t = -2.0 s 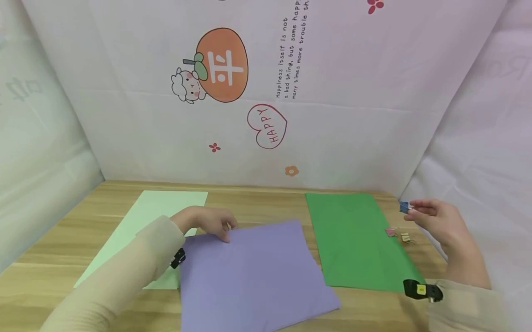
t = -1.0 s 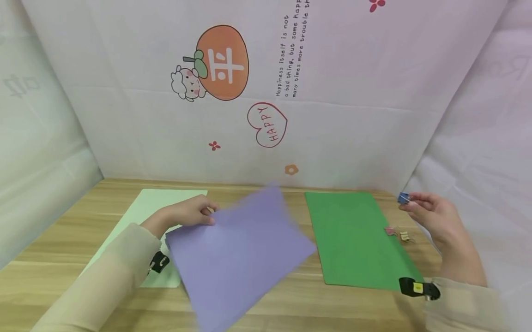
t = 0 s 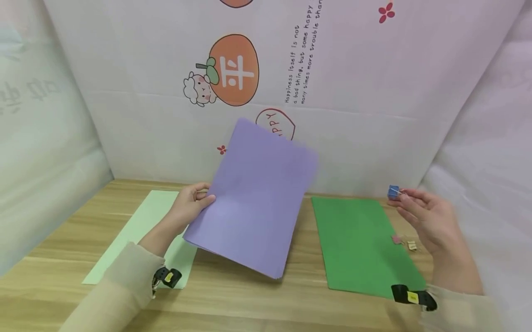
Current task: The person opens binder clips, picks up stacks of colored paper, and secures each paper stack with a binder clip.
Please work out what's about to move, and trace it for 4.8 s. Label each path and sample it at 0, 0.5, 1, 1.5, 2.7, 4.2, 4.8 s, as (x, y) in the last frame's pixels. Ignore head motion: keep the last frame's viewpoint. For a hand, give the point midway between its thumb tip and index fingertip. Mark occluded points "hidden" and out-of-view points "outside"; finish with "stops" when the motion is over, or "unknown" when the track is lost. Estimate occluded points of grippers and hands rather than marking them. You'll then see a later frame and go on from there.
purple paper stack: (254, 198) (256, 185) (266, 180) (270, 184) (272, 183) (272, 191) (268, 208)
blue binder clip: (394, 193) (368, 180) (336, 179) (329, 184) (321, 187) (316, 189) (310, 202)
left hand: (221, 194) (221, 189) (227, 185) (231, 188) (233, 189) (236, 201) (237, 208)
right hand: (407, 195) (380, 184) (348, 183) (340, 187) (332, 189) (326, 190) (319, 204)

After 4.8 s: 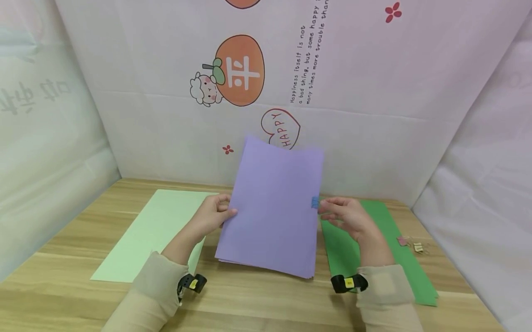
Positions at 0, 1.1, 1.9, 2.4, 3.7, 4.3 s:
purple paper stack: (274, 207) (272, 235) (275, 247) stops
blue binder clip: (315, 202) (311, 225) (310, 235) stops
left hand: (242, 208) (246, 226) (247, 237) (247, 237) (237, 223) (224, 224)
right hand: (324, 204) (319, 226) (317, 236) (318, 236) (328, 219) (348, 209)

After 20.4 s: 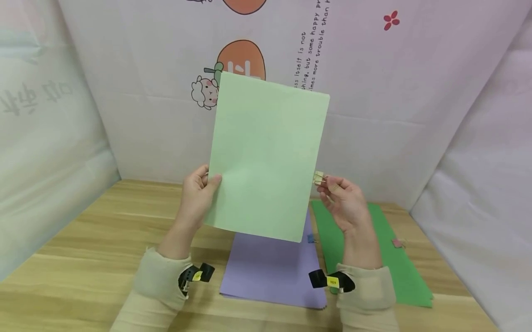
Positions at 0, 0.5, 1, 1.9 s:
yellow binder clip: (318, 178) (318, 179) (317, 181) (303, 179)
right hand: (331, 178) (330, 179) (328, 180) (315, 178)

